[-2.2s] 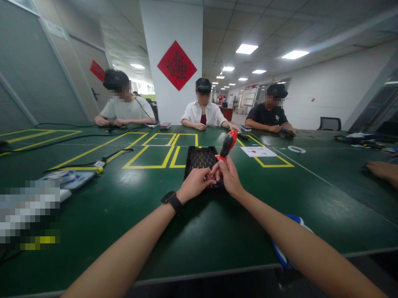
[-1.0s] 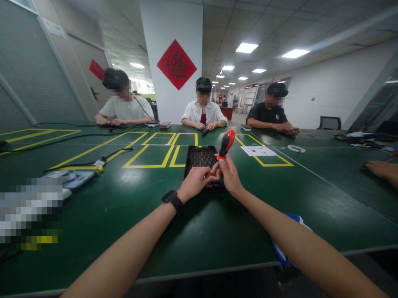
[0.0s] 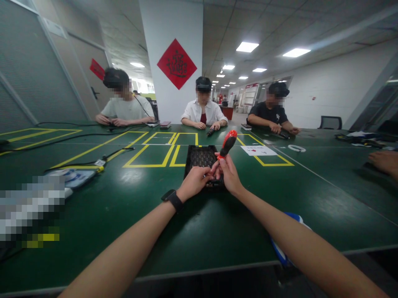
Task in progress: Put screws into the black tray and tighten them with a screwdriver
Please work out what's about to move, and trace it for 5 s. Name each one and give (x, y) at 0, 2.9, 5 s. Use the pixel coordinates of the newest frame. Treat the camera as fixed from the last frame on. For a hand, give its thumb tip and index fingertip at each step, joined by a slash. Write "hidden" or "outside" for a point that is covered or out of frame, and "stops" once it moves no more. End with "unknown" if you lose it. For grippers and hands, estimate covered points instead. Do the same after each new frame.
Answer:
red and black screwdriver: (224, 151) (182, 162) (181, 162)
left hand: (213, 178)/(213, 179) (181, 169)/(177, 175) (182, 168)/(178, 175)
right hand: (223, 160)/(217, 155) (319, 190)/(327, 194) (327, 197)/(329, 196)

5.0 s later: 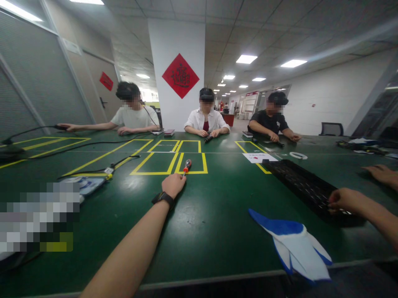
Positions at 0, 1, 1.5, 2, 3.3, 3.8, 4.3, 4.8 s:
small metal bracket: hidden hidden hidden (338, 212) (338, 212) (323, 196) (308, 180) (209, 177)
right hand: (331, 205)/(332, 204) (310, 189)/(311, 188) unknown

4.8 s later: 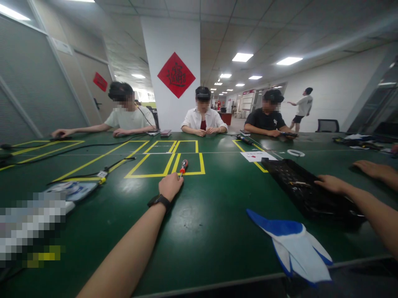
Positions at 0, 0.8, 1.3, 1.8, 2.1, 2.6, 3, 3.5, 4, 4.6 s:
red and black screwdriver: (183, 171) (177, 167) (193, 150) (226, 173) stops
black tray: (303, 186) (206, 182) stops
small metal bracket: (301, 184) (301, 184) (301, 184) (301, 184) (301, 184) (202, 177) (197, 194) (198, 198) stops
left hand: (182, 177)/(178, 181) (180, 175)/(178, 180) (193, 167)/(190, 169) (186, 179)/(186, 167) stops
right hand: (314, 180)/(316, 183) (223, 172)/(224, 174) (205, 158)/(206, 157) (225, 172)/(230, 175) (219, 167)/(223, 170) (204, 175)/(205, 175) (201, 195)/(198, 192) (203, 200)/(199, 197) (202, 201)/(200, 199) (200, 202)/(199, 199)

